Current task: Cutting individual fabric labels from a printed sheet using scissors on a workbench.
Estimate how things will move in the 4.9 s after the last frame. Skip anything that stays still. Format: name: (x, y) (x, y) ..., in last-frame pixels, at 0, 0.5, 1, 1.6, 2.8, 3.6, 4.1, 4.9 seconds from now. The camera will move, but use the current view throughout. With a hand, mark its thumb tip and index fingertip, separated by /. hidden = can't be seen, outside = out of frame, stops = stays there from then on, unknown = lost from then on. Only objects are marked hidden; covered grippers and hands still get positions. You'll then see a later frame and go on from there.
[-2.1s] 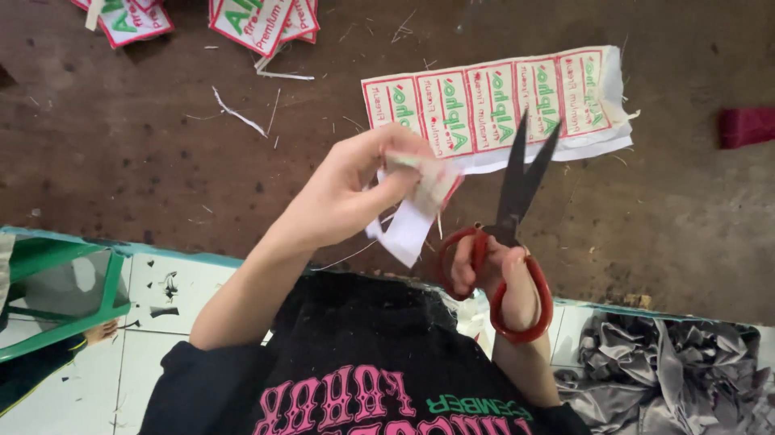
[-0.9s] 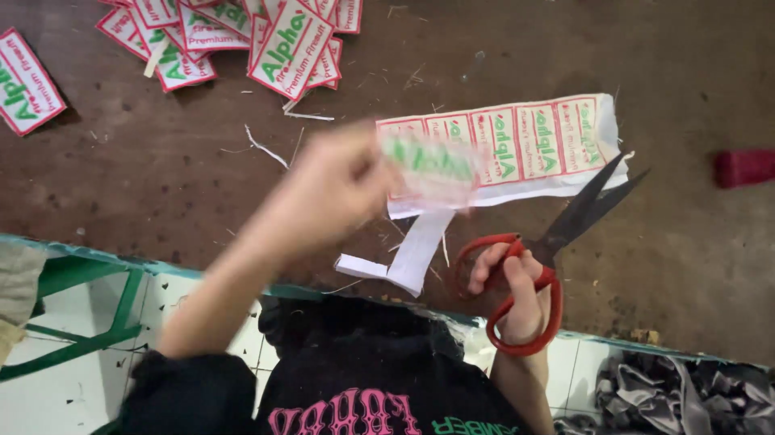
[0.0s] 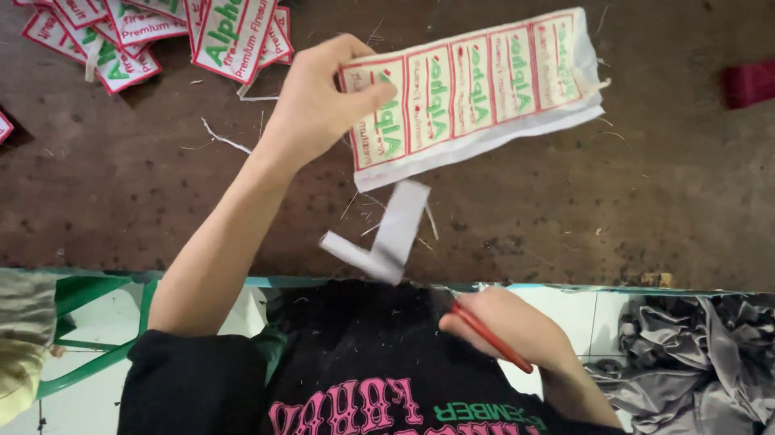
red-handled scissors: (484, 331) (460, 280) (462, 268) (466, 257) (460, 253) (474, 261) (464, 260) (464, 263)
printed label strip: (472, 97) (478, 91) (499, 91) (479, 111) (472, 122) (481, 133) (479, 134) (478, 141)
left hand: (388, 89)/(376, 82) (368, 82)/(353, 116) (439, 157)/(440, 127) (419, 162)/(436, 140) (439, 189)/(443, 184) (444, 208)/(454, 181) (439, 211)/(452, 186) (437, 211)/(450, 186)
right hand: (442, 322)/(472, 327) (495, 306)/(444, 323) (499, 281)/(440, 314) (501, 279)/(438, 300) (495, 282)/(453, 306) (521, 279)/(447, 285) (510, 279)/(452, 308) (513, 290)/(445, 300)

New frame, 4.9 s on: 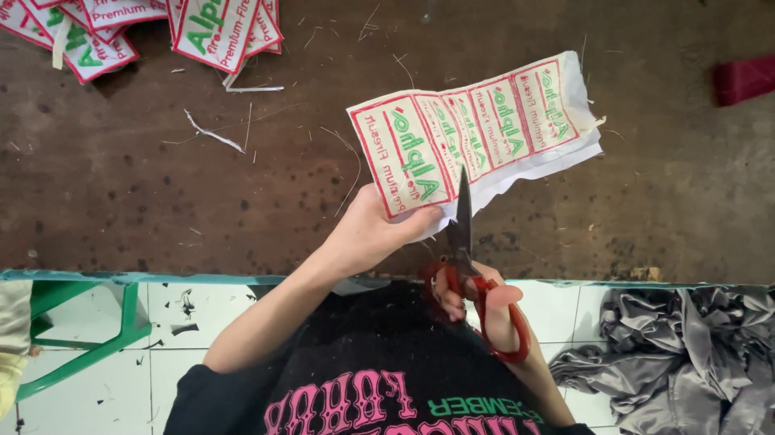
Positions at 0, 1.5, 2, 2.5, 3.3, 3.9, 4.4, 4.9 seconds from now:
red-handled scissors: (463, 263) (463, 269) (465, 260) (464, 260) (462, 257) (459, 254) (453, 255) (464, 248)
left hand: (436, 210)/(448, 184) (445, 215)/(446, 179) (443, 217)/(455, 189) (446, 219)/(451, 183) (442, 220)/(449, 179) (444, 226)/(448, 185) (419, 187)/(432, 155) (425, 174)/(433, 150)
right hand: (515, 293)/(442, 300) (526, 299)/(442, 308) (513, 293)/(443, 299) (524, 297)/(439, 298) (521, 293)/(442, 298) (503, 280)/(438, 299) (490, 287)/(443, 302) (500, 264)/(464, 305)

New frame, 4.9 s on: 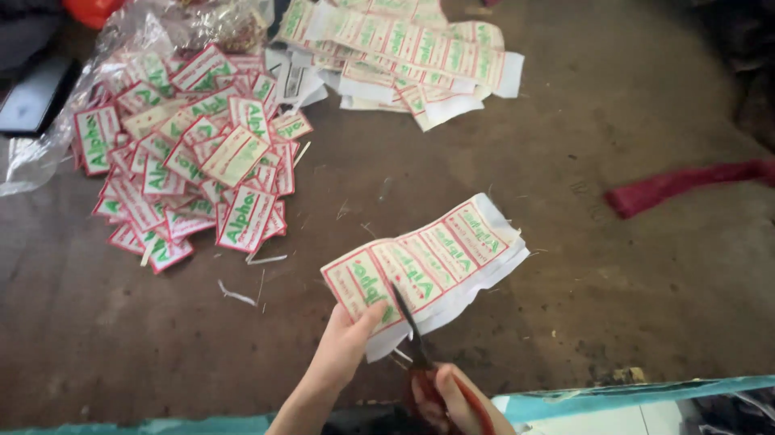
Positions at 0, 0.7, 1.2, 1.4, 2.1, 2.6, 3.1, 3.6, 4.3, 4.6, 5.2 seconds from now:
red-handled scissors: (419, 356) (441, 385) (432, 376) (432, 368) (438, 358) (438, 357) (438, 364) (431, 374) (431, 378) (437, 382) (438, 383)
printed label strip: (424, 268) (435, 302) (401, 302) (396, 293) (396, 272) (400, 275) (420, 287) (417, 299) (401, 311) (400, 312) (400, 306)
left hand: (384, 302)/(392, 284) (405, 317)/(417, 296) (397, 318)/(411, 299) (395, 313)/(410, 291) (400, 311)/(409, 285) (408, 323)/(416, 293) (416, 335)/(426, 311) (405, 324)/(415, 311) (404, 338)/(409, 320) (405, 341)/(407, 322) (409, 348)/(412, 326)
right hand: (443, 365)/(432, 413) (470, 406)/(428, 429) (467, 416)/(423, 415) (452, 400)/(448, 418) (457, 369)/(432, 406) (463, 370)/(438, 405) (460, 382)/(434, 409) (447, 393)/(435, 417) (455, 400)/(426, 427) (456, 404)/(442, 429) (472, 406)/(437, 432)

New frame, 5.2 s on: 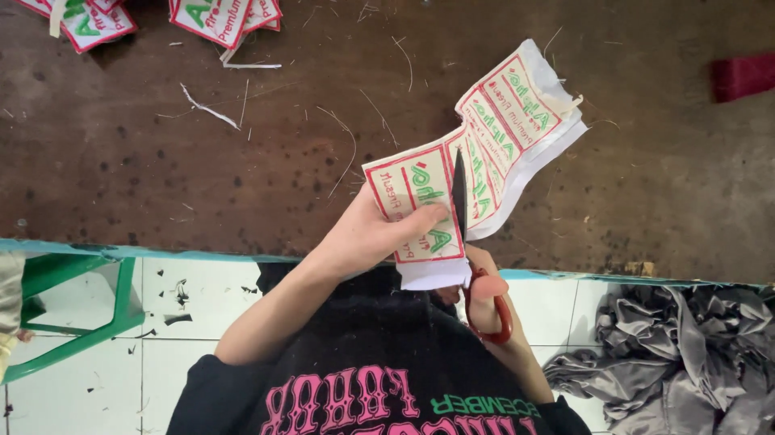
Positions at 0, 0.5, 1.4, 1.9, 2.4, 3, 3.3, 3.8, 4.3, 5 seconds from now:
red-handled scissors: (466, 254) (459, 247) (462, 245) (463, 238) (480, 221) (499, 206) (491, 209) (475, 222) (463, 239) (465, 245)
printed label strip: (484, 155) (497, 134) (509, 126) (488, 129) stops
cut Alpha fabric label: hidden hidden hidden (419, 221) (378, 173) (398, 217) (424, 249) (425, 240) (433, 237) (444, 225)
left hand: (446, 213)/(452, 187) (426, 181)/(428, 147) (436, 192)/(422, 196) (439, 201)/(422, 206) (372, 162)/(375, 148) (395, 230)/(410, 219) (429, 281)/(415, 277) (427, 233)/(412, 233) (431, 240)/(419, 236) (444, 234)/(430, 228)
right hand: (511, 286)/(449, 299) (500, 279)/(437, 278) (499, 280)/(439, 284) (497, 270)/(437, 266) (521, 231)/(445, 269) (449, 227)/(453, 248) (463, 231)/(446, 208) (433, 235)/(441, 226) (468, 282)/(441, 288) (455, 281)/(422, 271)

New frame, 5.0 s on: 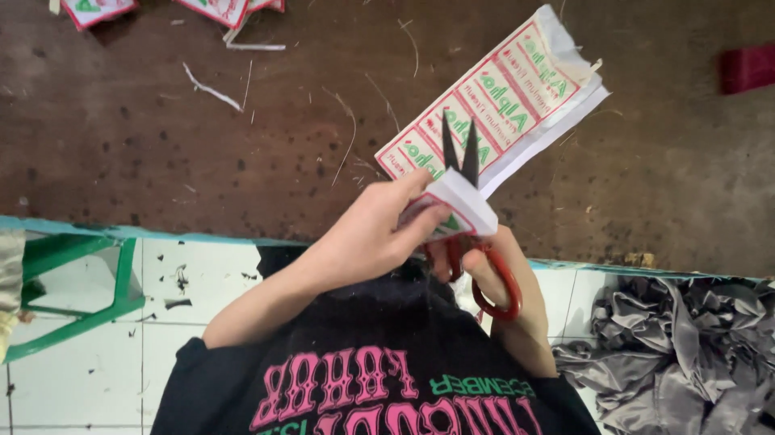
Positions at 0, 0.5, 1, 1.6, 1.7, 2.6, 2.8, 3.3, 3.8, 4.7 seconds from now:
red-handled scissors: (470, 230) (526, 237) (510, 240) (507, 239) (507, 240) (500, 229) (495, 230) (493, 232) (487, 230) (502, 213)
cut Alpha fabric label: (448, 210) (396, 188) (405, 209) (405, 211) (405, 212) (405, 218) (405, 223) (406, 224) (405, 234) (427, 236)
left hand: (448, 219)/(434, 213) (406, 165)/(398, 187) (423, 173)/(399, 196) (425, 173)/(406, 196) (423, 175)/(409, 191) (429, 183)/(383, 201) (424, 190)/(373, 200) (422, 193)/(371, 201) (428, 204)/(378, 211) (442, 213)/(444, 209)
right hand: (459, 264)/(425, 256) (518, 280)/(520, 238) (520, 289)/(512, 258) (513, 294)/(514, 259) (512, 295)/(515, 260) (509, 269)/(525, 255) (472, 269)/(522, 248) (474, 280)/(511, 246) (458, 278)/(503, 239) (456, 228)/(453, 226)

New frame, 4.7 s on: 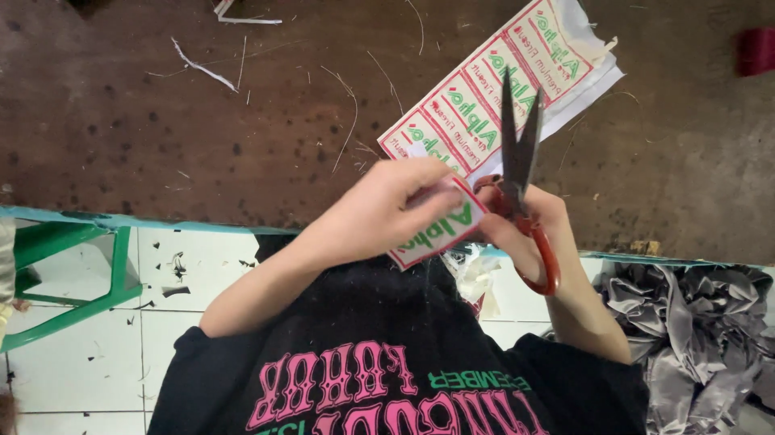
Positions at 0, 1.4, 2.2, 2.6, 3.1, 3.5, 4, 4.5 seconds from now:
red-handled scissors: (516, 199) (487, 196) (508, 202) (502, 201) (499, 200) (494, 200) (491, 199) (481, 200)
cut Alpha fabric label: (436, 222) (425, 157) (377, 129) (376, 135) (371, 132) (373, 140) (378, 133) (383, 148)
left hand: (454, 199)/(454, 195) (447, 170)/(469, 165) (442, 162)/(445, 143) (436, 174)/(441, 152) (437, 168)/(440, 153) (444, 174)/(449, 163) (425, 156)/(421, 136) (431, 162)/(430, 145)
right hand: (467, 215)/(463, 213) (469, 231)/(474, 233) (475, 261)/(526, 195) (473, 258)/(520, 206) (469, 244)/(517, 212) (460, 257)/(509, 210) (456, 244)/(510, 214) (452, 258)/(496, 215)

